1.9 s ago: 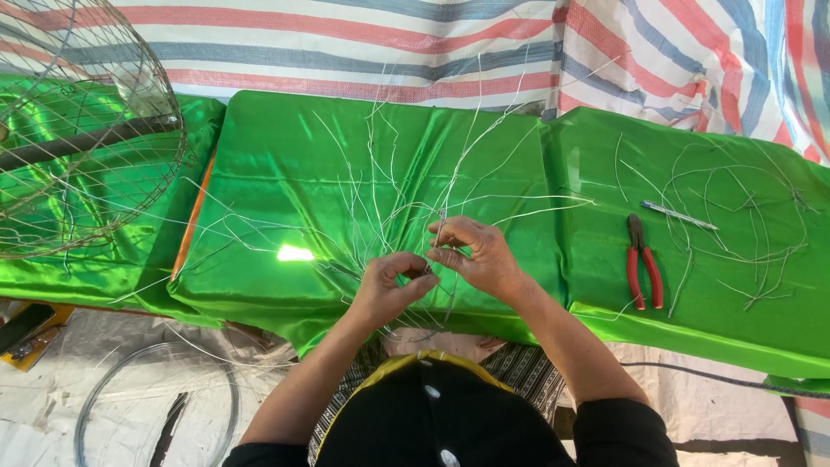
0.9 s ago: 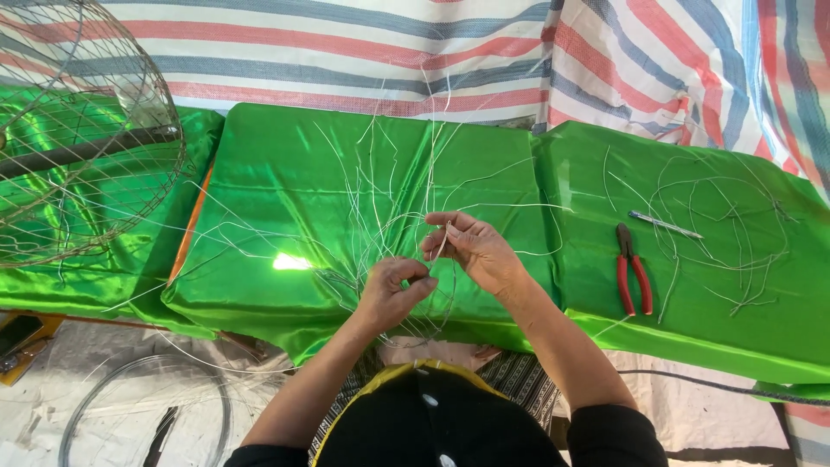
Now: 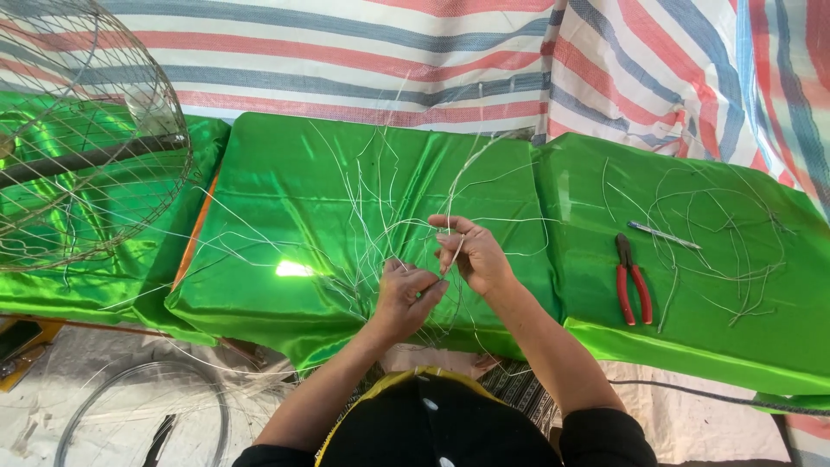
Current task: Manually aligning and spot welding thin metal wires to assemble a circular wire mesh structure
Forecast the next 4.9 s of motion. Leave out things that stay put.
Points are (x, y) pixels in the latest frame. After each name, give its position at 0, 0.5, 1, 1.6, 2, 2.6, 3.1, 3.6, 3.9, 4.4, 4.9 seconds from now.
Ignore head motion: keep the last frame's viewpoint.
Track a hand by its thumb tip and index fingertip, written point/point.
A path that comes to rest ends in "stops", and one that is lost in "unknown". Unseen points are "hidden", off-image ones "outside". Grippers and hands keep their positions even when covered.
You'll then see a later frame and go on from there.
left hand: (445, 282)/(434, 298) (449, 289)/(437, 304) (447, 289)/(438, 301) (442, 288)/(435, 305) (447, 294)/(435, 307) (442, 283)/(435, 295) (423, 270)/(420, 282) (433, 281)/(433, 285) (434, 284)/(439, 280) (440, 282)/(442, 292) (444, 268)/(446, 285)
right hand: (437, 239)/(433, 220) (435, 253)/(422, 214) (436, 252)/(419, 207) (441, 179)/(439, 155) (439, 166)/(444, 121) (429, 188)/(416, 179) (475, 188)/(468, 182) (519, 208)/(507, 200) (518, 210)/(506, 203) (406, 247)/(375, 229) (356, 230)/(364, 228)

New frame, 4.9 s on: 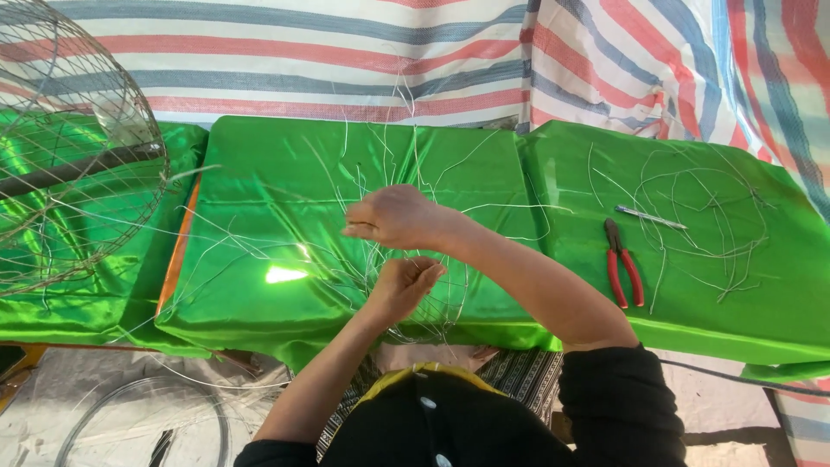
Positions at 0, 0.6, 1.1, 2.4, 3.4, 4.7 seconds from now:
left hand: (438, 264)/(441, 280) (427, 253)/(432, 279) (425, 250)/(425, 274) (451, 250)/(450, 233) (432, 257)/(404, 260) (441, 268)/(428, 243)
right hand: (347, 231)/(354, 229) (433, 268)/(424, 251) (425, 284)/(427, 248) (434, 267)/(438, 274) (428, 269)/(431, 261) (425, 272)/(425, 251)

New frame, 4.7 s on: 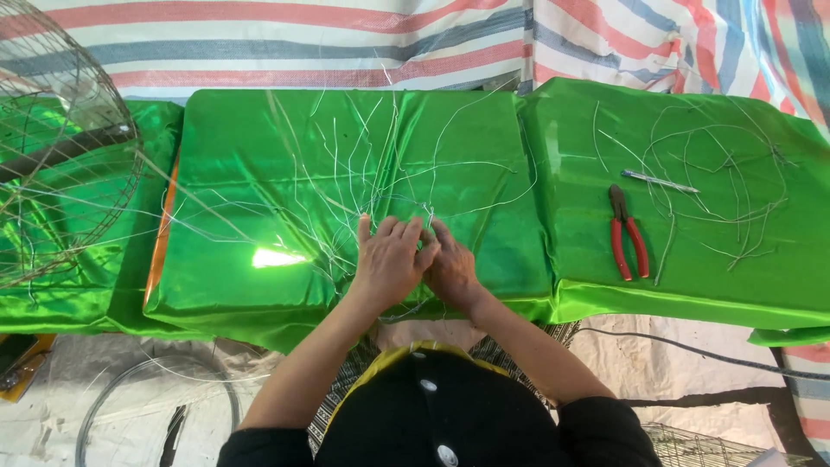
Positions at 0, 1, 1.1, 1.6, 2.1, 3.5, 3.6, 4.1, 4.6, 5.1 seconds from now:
left hand: (433, 250)/(419, 222) (424, 250)/(418, 253) (421, 251)/(417, 255) (424, 238)/(408, 258) (425, 230)/(411, 245) (430, 232)/(425, 236) (426, 229)/(419, 232) (428, 231)/(422, 234) (418, 241)/(417, 245) (419, 244)/(416, 244)
right hand: (419, 252)/(418, 230) (419, 254)/(431, 236) (418, 261)/(433, 234) (430, 249)/(430, 240) (423, 266)/(426, 240) (426, 256)/(421, 250) (421, 266)/(416, 245) (431, 234)/(424, 234) (433, 236)/(426, 238) (446, 219)/(444, 207)

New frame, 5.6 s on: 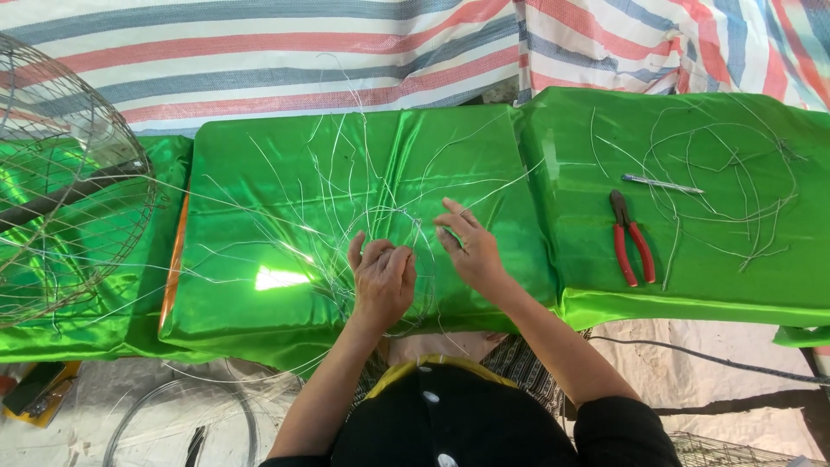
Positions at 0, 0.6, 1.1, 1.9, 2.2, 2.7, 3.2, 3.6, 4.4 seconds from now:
left hand: (413, 256)/(411, 255) (412, 254)/(411, 253) (410, 252)/(408, 253) (405, 265)/(405, 264) (405, 252)/(404, 265) (396, 249)/(396, 266) (397, 242)/(396, 262) (393, 233)/(388, 261) (404, 274)/(404, 257)
right hand: (441, 231)/(435, 222) (432, 234)/(427, 233) (423, 232)/(410, 229) (389, 237)/(387, 245) (392, 247)/(386, 254) (387, 253)/(375, 259) (410, 227)/(411, 225) (400, 237)/(395, 235) (405, 235)/(398, 232)

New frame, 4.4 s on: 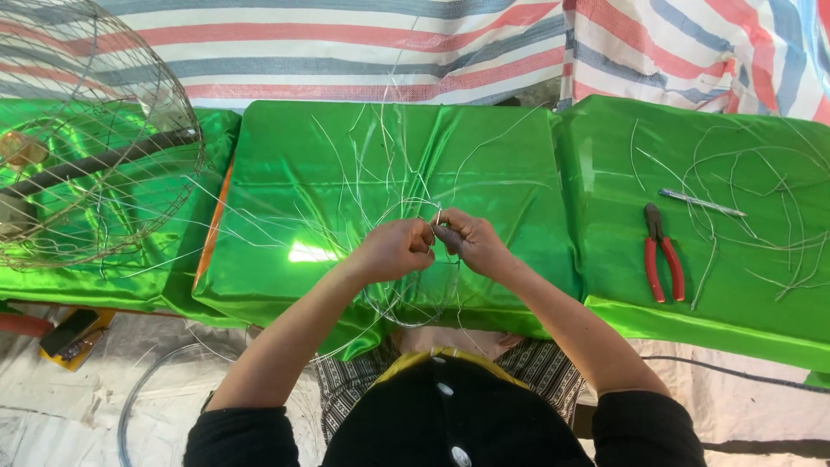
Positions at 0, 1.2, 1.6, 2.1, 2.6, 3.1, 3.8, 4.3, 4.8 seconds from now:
wire ring frame with long loose wire strands: (409, 254) (406, 259) (407, 258) (412, 256) (412, 257) (412, 257) (417, 266) stops
left hand: (429, 264)/(430, 247) (441, 251)/(442, 257) (441, 237)/(435, 262) (440, 239)/(425, 263) (440, 246)/(432, 265) (437, 248)/(426, 271) (445, 252)/(437, 268) (453, 255)/(442, 273) (438, 251)/(434, 268)
right hand: (435, 226)/(427, 222) (458, 249)/(443, 234) (461, 251)/(442, 237) (466, 238)/(453, 225) (424, 242)/(412, 223) (417, 236)/(420, 243) (417, 225)/(420, 224) (415, 224)/(421, 226) (430, 213)/(442, 197)

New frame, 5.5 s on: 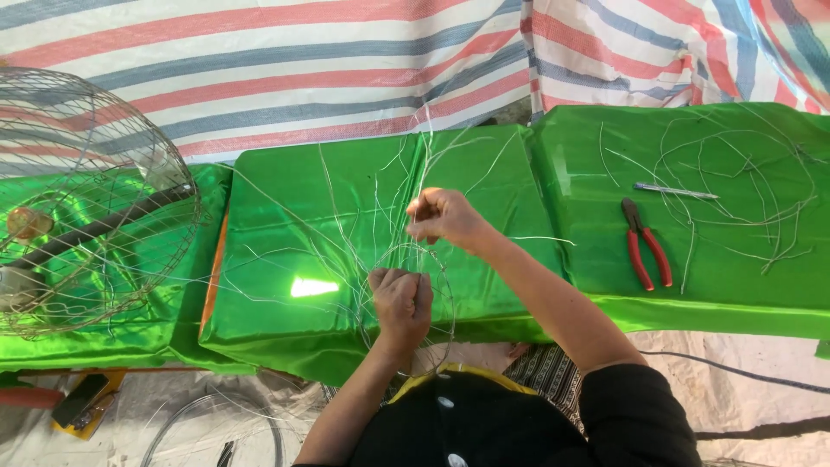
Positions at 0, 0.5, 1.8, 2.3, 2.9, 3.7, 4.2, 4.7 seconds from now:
left hand: (424, 273)/(423, 295) (425, 277)/(426, 293) (436, 280)/(431, 296) (435, 284)/(433, 298) (436, 283)/(432, 303) (440, 288)/(437, 299) (420, 273)/(423, 288) (415, 254)/(415, 277)
right hand: (409, 234)/(413, 215) (411, 175)/(430, 123) (487, 126)/(473, 106) (470, 129)/(471, 105) (490, 101)/(489, 88) (428, 217)/(427, 211) (464, 230)/(464, 229) (478, 259)/(460, 263)

